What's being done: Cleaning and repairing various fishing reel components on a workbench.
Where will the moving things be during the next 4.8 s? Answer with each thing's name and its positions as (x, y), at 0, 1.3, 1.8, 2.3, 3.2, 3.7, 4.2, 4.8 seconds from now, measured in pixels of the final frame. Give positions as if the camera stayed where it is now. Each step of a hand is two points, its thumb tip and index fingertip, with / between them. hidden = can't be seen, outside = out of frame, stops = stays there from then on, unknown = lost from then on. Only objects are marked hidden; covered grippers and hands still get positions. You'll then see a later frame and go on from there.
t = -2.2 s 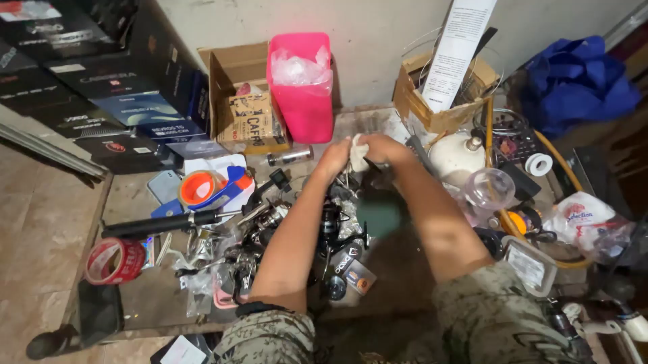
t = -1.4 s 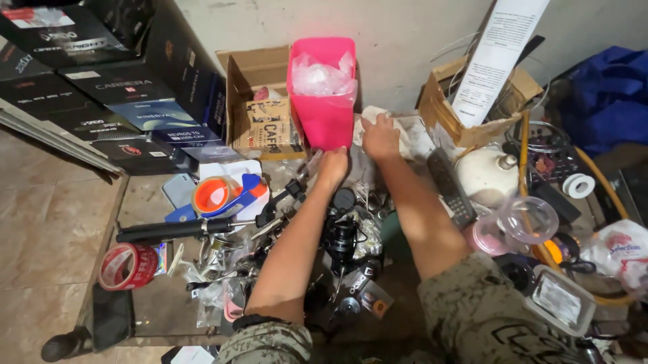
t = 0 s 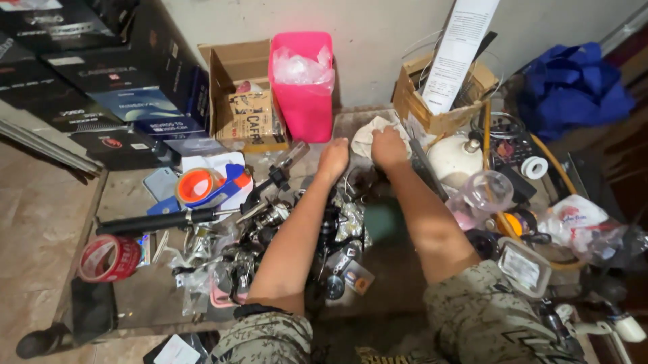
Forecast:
off-white cleaning cloth: (373, 135) (360, 139) (354, 150) (347, 163) (368, 124) (366, 112) (378, 117) (370, 127)
left hand: (344, 138)/(346, 141) (310, 142)/(312, 145) (315, 144)/(309, 144) (318, 141)/(318, 147) (338, 139)/(340, 142) (345, 131)/(345, 130) (348, 137)/(347, 136) (353, 142)/(358, 142)
right hand: (378, 140)/(377, 137) (356, 158)/(348, 154) (325, 160)/(326, 153) (343, 156)/(335, 157) (367, 136)/(359, 125) (371, 116)/(372, 110) (381, 130)/(383, 124) (387, 135)/(379, 127)

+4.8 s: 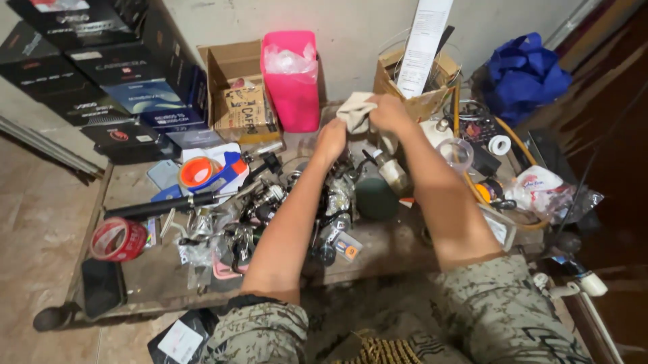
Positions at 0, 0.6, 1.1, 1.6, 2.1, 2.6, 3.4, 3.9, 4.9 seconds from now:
off-white cleaning cloth: (355, 109) (366, 168) (399, 188) stops
small cardboard box holding a long paper sheet: (415, 85) (415, 85) (415, 85) (421, 75) (426, 72) (422, 76) (418, 59) (368, 86) (376, 89)
pink plastic bin: (291, 81) (291, 81) (291, 81) (291, 81) (291, 81) (291, 81) (291, 81) (291, 81) (310, 76)
left hand: (340, 119)/(345, 121) (359, 131)/(360, 136) (378, 114)/(380, 123) (409, 90)/(404, 94) (413, 86)/(408, 89) (407, 84)/(397, 95) (386, 68)/(380, 78) (338, 95)/(336, 98) (308, 103)/(284, 94)
right hand: (372, 112)/(364, 106) (380, 169)/(371, 159) (416, 90)/(418, 77) (432, 96)/(437, 81) (445, 89)/(439, 77) (440, 77)/(450, 77) (438, 53)/(441, 66) (382, 85)/(386, 88) (338, 83)/(341, 60)

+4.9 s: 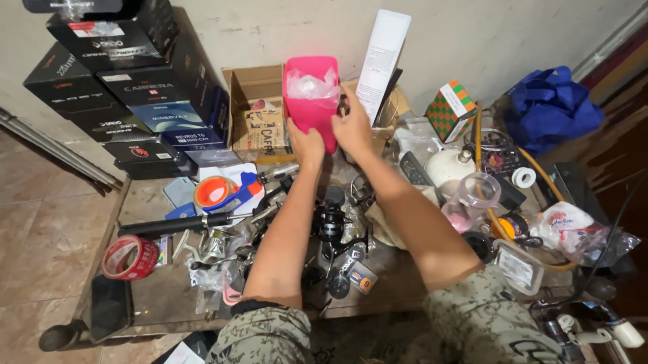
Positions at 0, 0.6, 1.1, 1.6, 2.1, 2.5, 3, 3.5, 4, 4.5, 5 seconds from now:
small cardboard box holding a long paper sheet: (379, 116) (379, 116) (374, 114) (375, 115) (381, 117) (367, 114) (367, 111) (363, 131) stops
green and orange checkered carton: (451, 111) (451, 111) (451, 111) (451, 111) (451, 111) (451, 111) (451, 111) (451, 105) (455, 105) (426, 101) (405, 110)
left hand: (310, 127)/(287, 117) (334, 128)/(314, 122) (356, 133)/(359, 126) (351, 128)/(346, 111) (360, 133)/(356, 119) (346, 128)/(341, 120) (367, 111)/(359, 101) (420, 115)/(412, 108) (426, 123)/(416, 114) (403, 127)/(399, 121) (387, 122)/(392, 121)
right hand: (338, 110)/(343, 89) (381, 90)/(379, 81) (403, 110)/(405, 98) (403, 117)/(425, 114) (390, 125)/(417, 116) (361, 119)/(385, 118) (418, 72)/(435, 63) (454, 111)/(470, 88) (453, 115)/(468, 107) (427, 102)/(441, 101) (406, 108)/(420, 102)

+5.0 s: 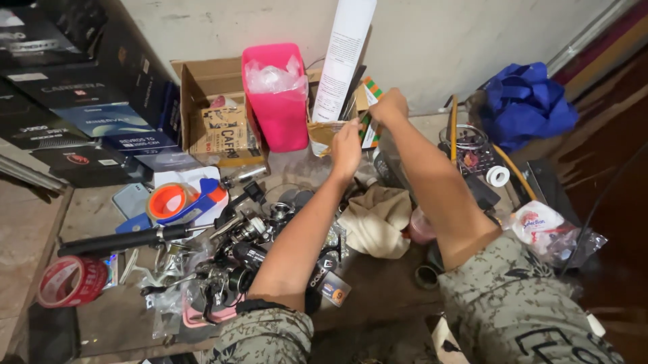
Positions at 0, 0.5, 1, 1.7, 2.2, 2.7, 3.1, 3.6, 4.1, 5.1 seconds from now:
off-white cleaning cloth: (376, 221) (376, 221) (376, 221) (376, 221) (376, 221) (376, 221) (376, 221) (376, 221) (376, 221) (373, 189)
clear plastic tumbler with pink base: (422, 224) (422, 224) (422, 224) (415, 232) (419, 220) (315, 151) (289, 170) (291, 165) (275, 142) (275, 142)
left hand: (352, 123)/(359, 122) (354, 126)/(349, 115) (356, 137)/(358, 130) (382, 180)/(373, 172) (383, 184)/(389, 180) (279, 144)/(294, 142) (263, 165)/(281, 169) (265, 168)/(282, 174) (308, 186)/(311, 176) (363, 188)/(368, 190)
right hand: (373, 108)/(388, 101) (364, 125)/(372, 126) (376, 124)/(386, 113) (403, 230)/(401, 192) (411, 227)/(415, 207) (300, 161)/(313, 128) (263, 173)/(272, 143) (262, 176)/(266, 138) (350, 192)/(352, 177) (381, 180)/(385, 173)

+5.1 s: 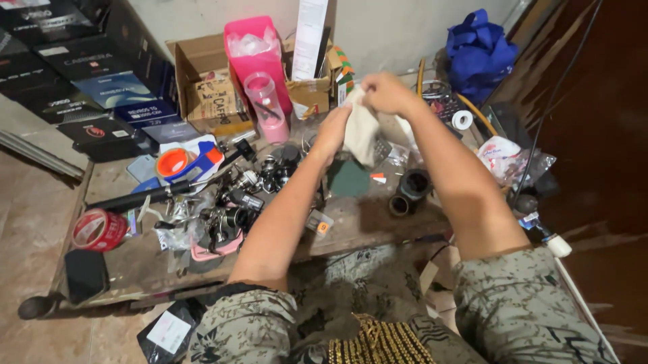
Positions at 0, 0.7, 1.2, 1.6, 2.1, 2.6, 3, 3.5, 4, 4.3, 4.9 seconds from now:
off-white cleaning cloth: (361, 126) (384, 29) (369, 25) (384, 51) (372, 74) (390, 40) (384, 57) (382, 37) (382, 61) (383, 60) (393, 51)
left hand: (347, 106)/(353, 113) (362, 47)/(369, 49) (364, 73)/(365, 70) (360, 75)/(362, 76) (358, 74)/(362, 84) (363, 84)/(365, 88) (360, 78)/(363, 84) (364, 85)/(365, 88) (362, 91)/(363, 95) (362, 89)/(365, 90) (362, 90)/(364, 95)
right hand: (363, 101)/(366, 96) (388, 28)/(393, 9) (371, 39)/(367, 23) (364, 61)/(362, 59) (379, 73)/(374, 73) (370, 62)/(366, 40) (373, 65)/(366, 62) (388, 48)/(378, 36) (394, 68)/(389, 61) (392, 59)/(388, 59) (375, 59)/(372, 58)

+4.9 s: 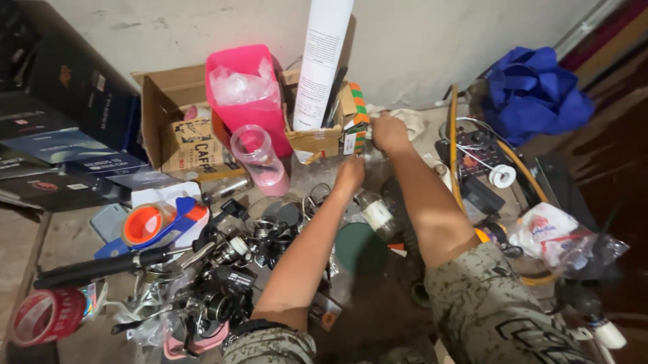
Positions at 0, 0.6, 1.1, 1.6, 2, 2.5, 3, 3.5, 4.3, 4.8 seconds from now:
off-white cleaning cloth: (401, 120) (382, 151) (402, 110) (392, 145) (381, 128) (349, 188) (355, 260) stops
dark gray remote control: (391, 214) (391, 214) (391, 214) (391, 214) (391, 214) (391, 214) (391, 214) (374, 209) (372, 190) (326, 123)
left hand: (361, 159)/(363, 162) (366, 148)/(370, 151) (378, 144)/(377, 140) (380, 154)/(383, 158) (366, 155)/(360, 150) (342, 195)/(336, 188) (344, 216)/(346, 218) (344, 208)/(347, 209) (336, 192)/(340, 196) (302, 138)/(311, 142)
right hand: (378, 127)/(374, 123) (390, 144)/(369, 142) (416, 126)/(402, 101) (413, 144)/(389, 143) (396, 131)/(382, 119) (367, 192)/(347, 176) (356, 257)/(350, 240) (378, 223)/(378, 200) (375, 198)/(374, 169) (326, 114)/(332, 66)

